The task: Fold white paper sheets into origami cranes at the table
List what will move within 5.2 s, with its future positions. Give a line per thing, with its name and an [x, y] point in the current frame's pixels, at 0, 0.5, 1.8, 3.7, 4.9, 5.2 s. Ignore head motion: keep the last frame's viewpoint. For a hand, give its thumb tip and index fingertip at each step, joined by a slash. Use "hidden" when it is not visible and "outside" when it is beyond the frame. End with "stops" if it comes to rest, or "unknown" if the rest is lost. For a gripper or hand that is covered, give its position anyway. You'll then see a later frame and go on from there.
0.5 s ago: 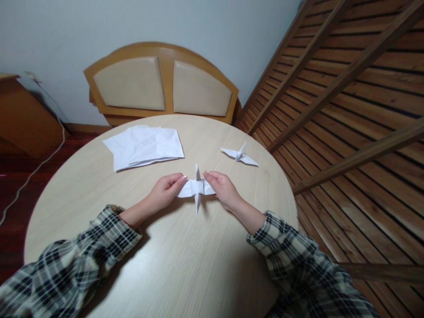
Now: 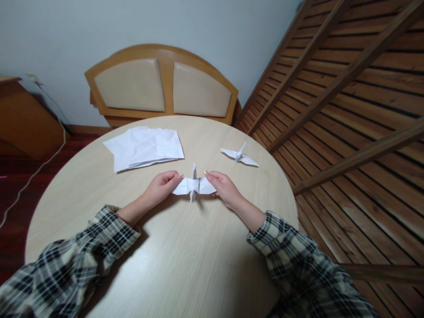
white origami crane: [194, 185] [195, 181] [236, 165] stops
creased white paper sheet: [147, 146] [147, 146] [147, 146] [146, 143] [191, 174] [191, 177]
left hand: [184, 177]/[178, 187] [178, 171]/[165, 182] [167, 165]/[159, 176] [153, 151]/[157, 150] [183, 193]/[191, 191] [189, 202]/[195, 200]
right hand: [204, 172]/[207, 184] [208, 170]/[214, 182] [254, 159]/[254, 165] [241, 237]/[229, 226] [219, 173]/[215, 172] [220, 175]/[214, 175]

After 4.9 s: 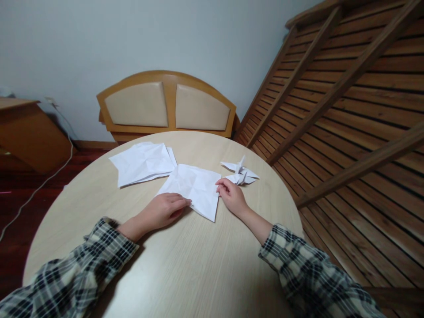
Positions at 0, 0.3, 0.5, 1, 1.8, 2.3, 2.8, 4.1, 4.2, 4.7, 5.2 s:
white origami crane: [239, 178] [239, 178] [239, 178] [247, 176] stops
left hand: [185, 208]/[192, 206] [190, 217]/[196, 215] [189, 215]/[195, 214] [189, 214]/[195, 212] [185, 208]/[190, 206] [170, 184]/[178, 184] [168, 190]/[178, 188] [173, 191]/[166, 194] [173, 191]/[167, 191] [178, 199]/[191, 197] [177, 200]/[188, 199]
right hand: [219, 186]/[216, 186] [220, 188]/[215, 189] [222, 188]/[216, 190] [229, 182]/[223, 180] [229, 196]/[211, 187] [221, 193]/[213, 194] [223, 193]/[215, 192] [220, 190]/[232, 198] [220, 191]/[232, 198] [221, 194]/[217, 189] [220, 197]/[212, 186]

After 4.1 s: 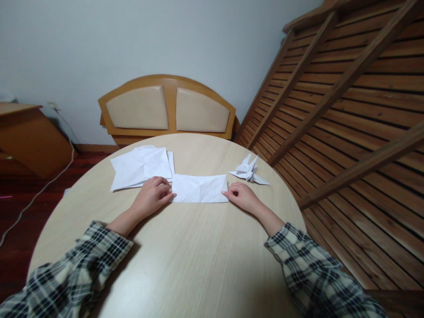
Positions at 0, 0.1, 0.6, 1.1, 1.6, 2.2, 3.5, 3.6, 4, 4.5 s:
creased white paper sheet: [199, 188] [199, 189] [200, 190] [200, 193] [200, 197] [199, 200] [198, 204] stops
left hand: [175, 194]/[168, 197] [175, 194]/[169, 194] [180, 201]/[194, 199] [180, 202]/[191, 202] [181, 203]/[189, 201] [182, 202]/[190, 195] [191, 213]/[202, 204] [192, 214]/[202, 204] [193, 214]/[198, 198] [193, 215]/[198, 198]
right hand: [222, 192]/[234, 200] [222, 193]/[234, 200] [224, 196]/[219, 191] [222, 199]/[214, 188] [220, 198]/[213, 195] [219, 202]/[211, 201] [211, 209]/[204, 198] [211, 210]/[204, 198] [207, 217]/[203, 197] [205, 221]/[201, 197]

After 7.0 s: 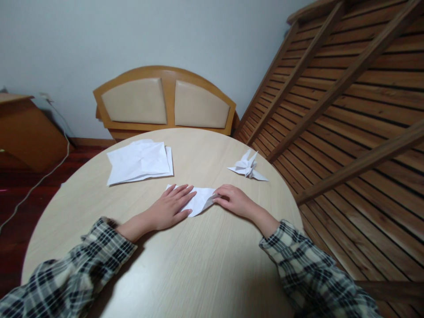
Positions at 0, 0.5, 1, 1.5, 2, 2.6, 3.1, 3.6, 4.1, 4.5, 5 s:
left hand: [191, 211]/[196, 194] [194, 214]/[200, 193] [194, 214]/[199, 191] [194, 214]/[201, 198] [194, 214]/[199, 196] [194, 214]/[198, 196] [194, 214]/[199, 192] [194, 214]/[202, 201] stops
right hand: [213, 200]/[211, 200] [208, 197]/[207, 196] [206, 196]/[204, 187] [210, 197]/[205, 187] [208, 197]/[212, 193] [205, 197]/[212, 194] [205, 196]/[211, 194] [208, 195]/[208, 188] [207, 204]/[197, 195] [203, 209]/[196, 196] [207, 205]/[197, 196]

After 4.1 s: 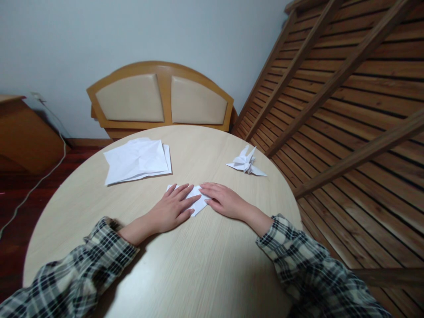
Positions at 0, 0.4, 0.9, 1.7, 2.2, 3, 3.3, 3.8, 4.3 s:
left hand: [193, 211]/[201, 197] [194, 211]/[202, 199] [196, 209]/[201, 200] [199, 209]/[200, 197] [193, 206]/[194, 190] [192, 207]/[195, 187] unknown
right hand: [206, 201]/[196, 192] [203, 206]/[196, 193] [206, 201]/[196, 193] [206, 202]/[195, 194] [205, 215]/[194, 202] [201, 219]/[196, 198] [204, 213]/[201, 193] [206, 209]/[205, 189] [210, 199]/[214, 182]

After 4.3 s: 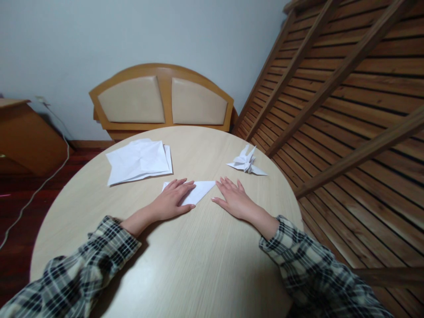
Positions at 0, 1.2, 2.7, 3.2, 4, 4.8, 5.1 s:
creased white paper sheet: [191, 192] [189, 190] [197, 182] [198, 184] [201, 190] stops
left hand: [193, 206]/[196, 187] [193, 205]/[195, 196] [184, 186]/[184, 189] [185, 189]/[180, 198] [188, 197]/[193, 192] stops
right hand: [211, 198]/[215, 182] [214, 191]/[217, 187] [218, 184]/[217, 173] [220, 183]/[218, 176] [220, 187]/[214, 187] [226, 190]/[214, 190] [224, 192]/[214, 190]

